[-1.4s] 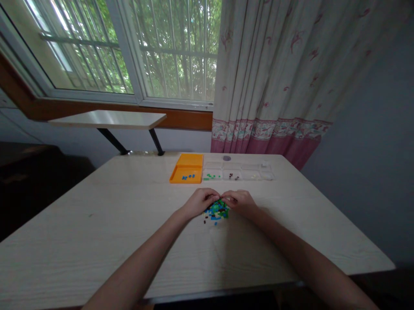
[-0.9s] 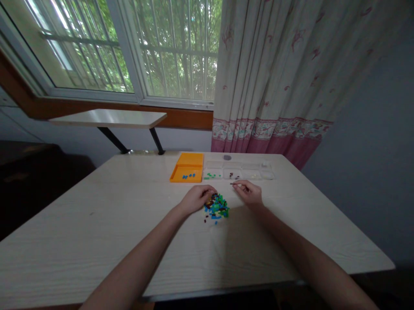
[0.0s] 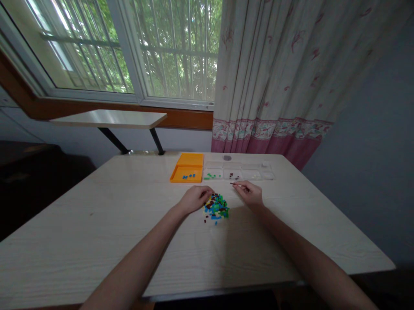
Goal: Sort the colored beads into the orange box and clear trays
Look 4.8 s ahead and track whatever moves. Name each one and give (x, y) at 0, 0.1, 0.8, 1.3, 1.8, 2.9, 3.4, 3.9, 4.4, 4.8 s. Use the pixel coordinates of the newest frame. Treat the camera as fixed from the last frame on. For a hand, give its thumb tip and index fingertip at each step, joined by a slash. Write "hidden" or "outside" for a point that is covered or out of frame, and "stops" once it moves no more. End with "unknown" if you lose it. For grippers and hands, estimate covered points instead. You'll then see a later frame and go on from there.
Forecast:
dark brown bead: (232, 183) (232, 183) (241, 173) (239, 176) stops
bright green bead: hidden hidden hidden hidden hidden (220, 197) (215, 186) (214, 184) (211, 179) (205, 172)
left hand: (211, 193)/(214, 195) (212, 194)/(215, 195) (211, 194)/(214, 195) (211, 194)/(214, 195) (212, 195)/(215, 196) (218, 200)/(219, 198) (212, 189)/(211, 186) (211, 187)/(211, 185) (207, 183)/(207, 180) (204, 175)/(202, 174)
right hand: (235, 186)/(234, 185) (235, 186)/(234, 185) (245, 173)/(244, 172) (228, 196)/(223, 194) (226, 200)/(223, 196) (224, 198)/(221, 196) (229, 203)/(225, 204) stops

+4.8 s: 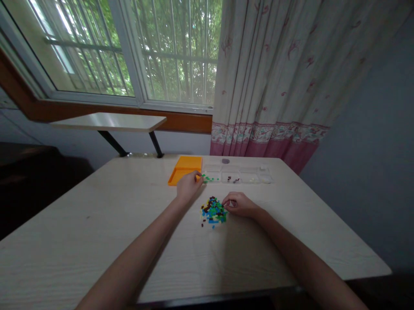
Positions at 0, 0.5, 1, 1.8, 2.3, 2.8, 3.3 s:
left hand: (202, 178)/(200, 177) (202, 176)/(200, 177) (211, 199)/(211, 199) (215, 205)/(218, 204) (214, 202)/(215, 201) stops
right hand: (227, 207)/(223, 206) (227, 207)/(223, 206) (225, 205)/(223, 205) (220, 203)/(220, 204) stops

